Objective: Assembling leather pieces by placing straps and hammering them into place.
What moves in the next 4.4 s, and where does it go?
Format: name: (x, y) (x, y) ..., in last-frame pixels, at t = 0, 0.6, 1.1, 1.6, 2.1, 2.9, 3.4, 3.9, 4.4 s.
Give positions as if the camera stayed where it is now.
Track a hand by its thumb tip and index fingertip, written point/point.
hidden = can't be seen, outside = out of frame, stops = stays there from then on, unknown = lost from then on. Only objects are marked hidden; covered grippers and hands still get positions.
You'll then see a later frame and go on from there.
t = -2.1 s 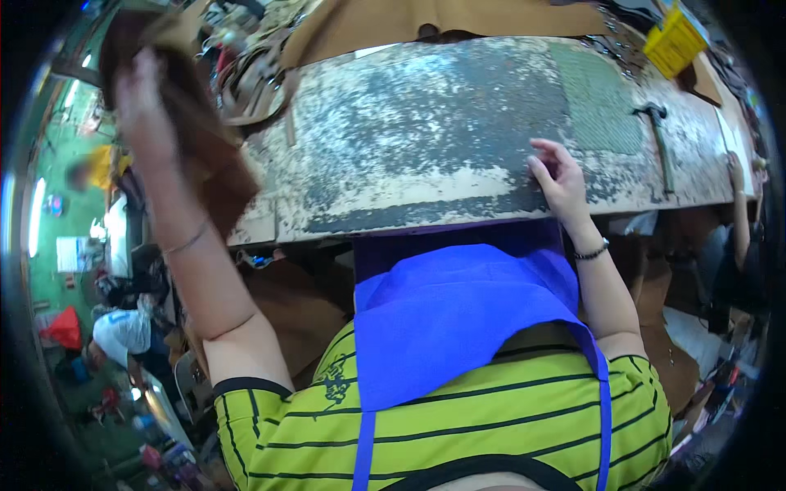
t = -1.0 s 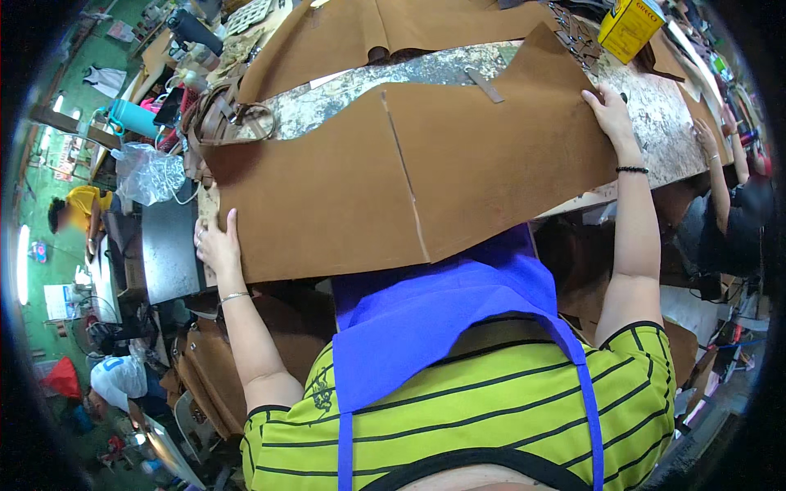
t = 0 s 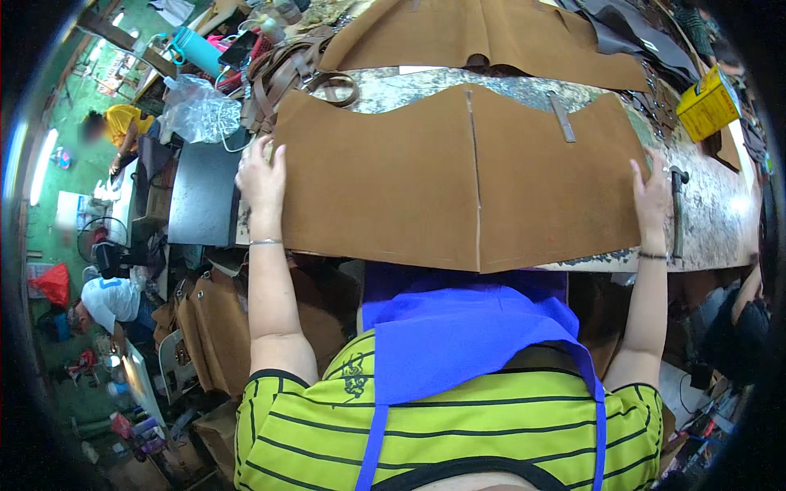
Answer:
brown leather strap with metal ring: (333, 88) (334, 40) (454, 185) (466, 199) (594, 272) (394, 215) (420, 240) (492, 169) (477, 179)
brown leather strap: hidden hidden (390, 216) (405, 217) (254, 153) (251, 140) stops
left hand: (281, 146)/(267, 139) (328, 53)/(327, 43) (454, 208)/(452, 197) (444, 202)/(456, 196) (216, 59)/(195, 47) (380, 92)/(395, 91) (457, 166)/(467, 167) (474, 212)/(481, 185) (479, 234)/(487, 211)
right hand: (636, 161)/(647, 148) (570, 183)/(578, 167) (459, 203)/(457, 196) (492, 171)/(469, 176) (662, 175)/(652, 160) (429, 297)/(423, 303) (473, 156)/(466, 153) (530, 76)/(526, 74) (469, 76)/(471, 78)

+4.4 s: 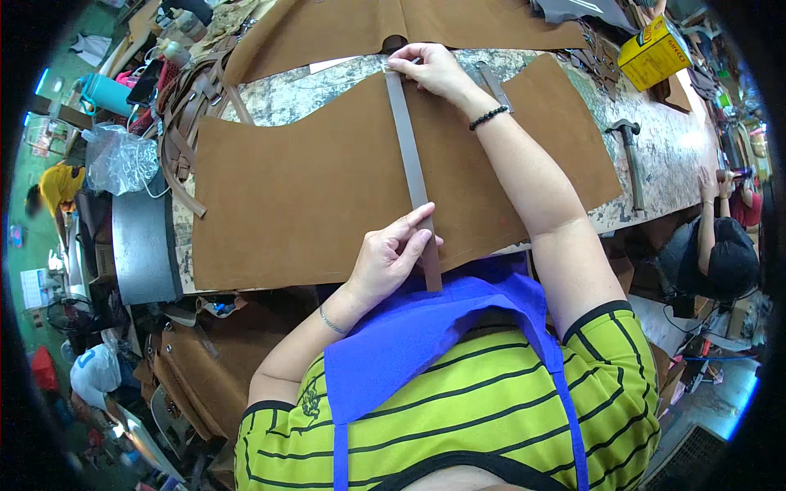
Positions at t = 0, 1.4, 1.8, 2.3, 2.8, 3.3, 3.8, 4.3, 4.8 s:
claw hammer: (631, 160) (631, 160) (631, 160) (631, 160) (631, 160) (631, 160) (631, 160) (631, 160) (639, 145)
left hand: (427, 234)/(431, 206) (398, 116)/(395, 82) (397, 119)/(393, 91) (396, 111)/(392, 83) (392, 104)/(390, 78) (398, 106)/(391, 77) unknown
right hand: (390, 62)/(392, 63) (389, 62)/(389, 63) (388, 69)/(390, 69) (448, 269)/(437, 220) (456, 257)/(451, 251) (439, 275)/(434, 265) (397, 240)/(400, 178) (450, 221)/(448, 164) (636, 155)/(644, 159)

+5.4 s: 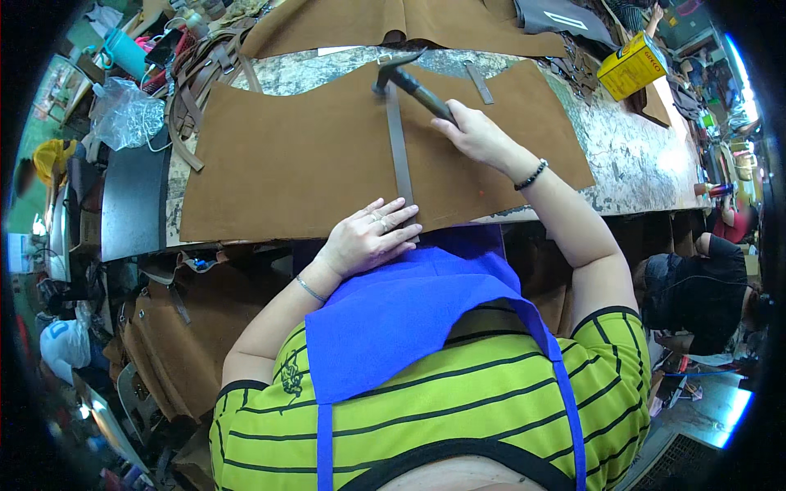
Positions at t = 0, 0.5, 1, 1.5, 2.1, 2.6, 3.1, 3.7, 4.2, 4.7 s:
brown leather panel with tab on right half: (398, 145) (398, 145) (398, 145) (398, 145) (401, 143) (399, 147) (173, 336) (232, 292) stops
brown leather panel with tab on left half: (405, 18) (405, 18) (405, 18) (405, 18) (405, 18) (405, 18) (405, 18) (405, 18) (405, 18) outside
brown leather strap with metal ring: (398, 147) (398, 147) (398, 147) (398, 147) (402, 149) (396, 152) (189, 315) hidden hidden hidden
claw hammer: (418, 91) (428, 153) (465, 209) (531, 153) (615, 151) stops
left hand: (409, 246)/(416, 227) (411, 242)/(412, 231) (404, 248)/(406, 243) (303, 184)/(286, 167) (222, 171)/(194, 165) (206, 156)/(198, 141) (47, 308)/(38, 299) (154, 197)/(142, 184) (292, 54)/(252, 27) (263, 1)/outside
right hand: (439, 122)/(449, 117) (460, 187)/(467, 174) (475, 236)/(482, 222) (550, 183)/(553, 165) (551, 136)/(575, 128) (562, 126)/(568, 112) (388, 144)/(372, 119) (398, 199)/(388, 181) (448, 192)/(451, 183) (453, 192)/(455, 186)

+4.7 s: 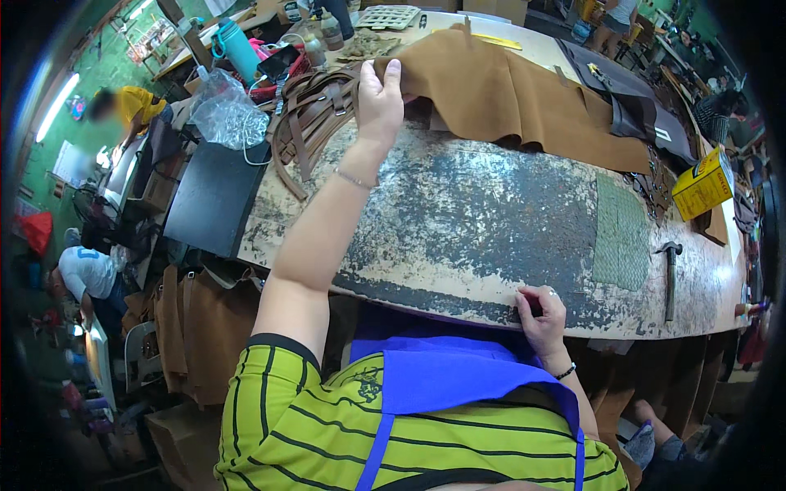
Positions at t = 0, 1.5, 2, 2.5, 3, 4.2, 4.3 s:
brown leather panel with tab on left half: (516, 98) (487, 205) (537, 205) (495, 240) (497, 241) (492, 232) (492, 232)
left hand: (394, 61)/(392, 57) (159, 245)/(172, 215) (262, 218)/(269, 186) (287, 181)/(286, 191) (306, 159)/(293, 159) (328, 129)/(317, 123) (334, 125)/(323, 118)
right hand: (521, 296)/(525, 291) (557, 152)/(551, 143) (648, 256)/(653, 241) (653, 249)/(648, 253) (642, 231)/(649, 230) (618, 217)/(629, 212) (607, 218)/(620, 209)

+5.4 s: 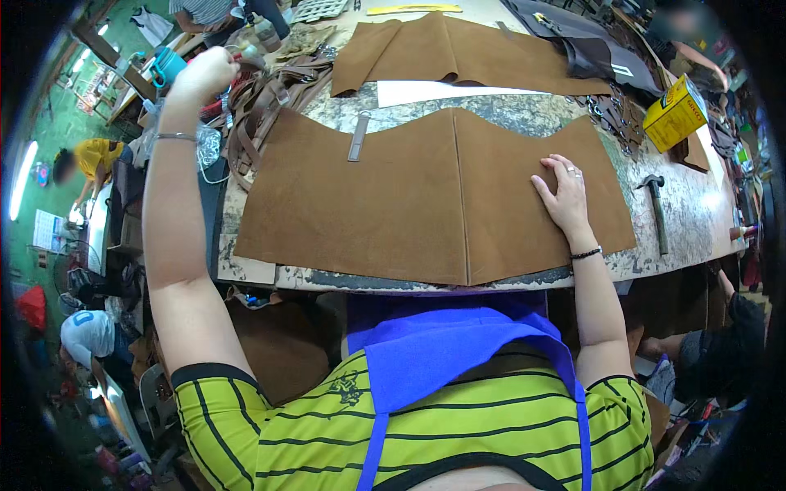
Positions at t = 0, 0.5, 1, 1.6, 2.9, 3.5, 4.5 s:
brown leather strap with metal ring: (243, 64) (354, 184) (398, 211) (461, 229) (433, 247) (471, 193) (460, 204)
left hand: (233, 68)/(230, 74) (328, 139)/(342, 129) (295, 97)/(285, 91) (253, 138)/(255, 130) (460, 189)/(467, 186) (468, 235)/(464, 206) (463, 229)/(465, 197)
right hand: (537, 178)/(547, 163) (395, 172)/(389, 162) (384, 174)/(370, 188) (449, 195)/(428, 207) (467, 177)/(456, 178) (467, 95)/(465, 94) (454, 103)/(453, 105)

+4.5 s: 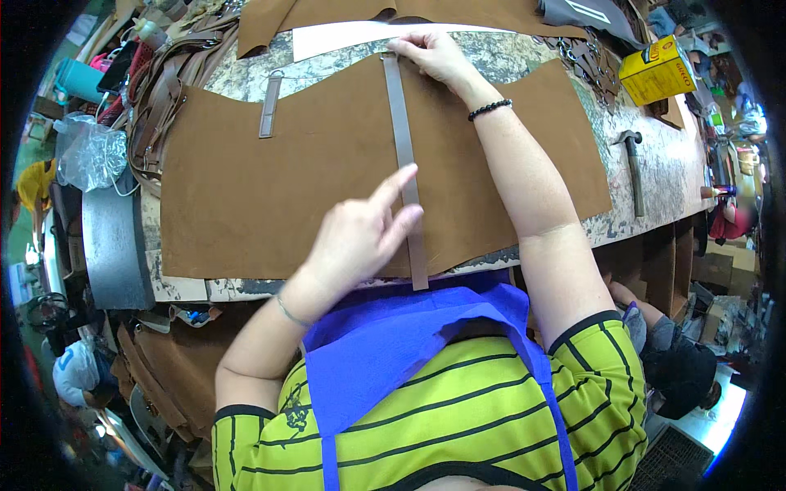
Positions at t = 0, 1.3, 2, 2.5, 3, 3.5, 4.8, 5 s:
brown leather strap with metal ring: (405, 166) (406, 172) (406, 176) (409, 180) (422, 221) (410, 179) (409, 171) (409, 171)
claw hammer: (634, 167) (634, 167) (634, 167) (634, 167) (634, 167) (634, 167) (631, 141) (583, 106)
left hand: (411, 209)/(410, 167) (395, 107)/(396, 78) (396, 107)/(395, 79) (400, 103)/(392, 72) unknown
right hand: (391, 45)/(391, 48) (392, 42)/(391, 40) (394, 42)/(385, 39) (427, 256)/(425, 215) (441, 274)/(435, 270) (429, 281)/(429, 271) (623, 152)/(625, 157) (570, 131)/(567, 131)

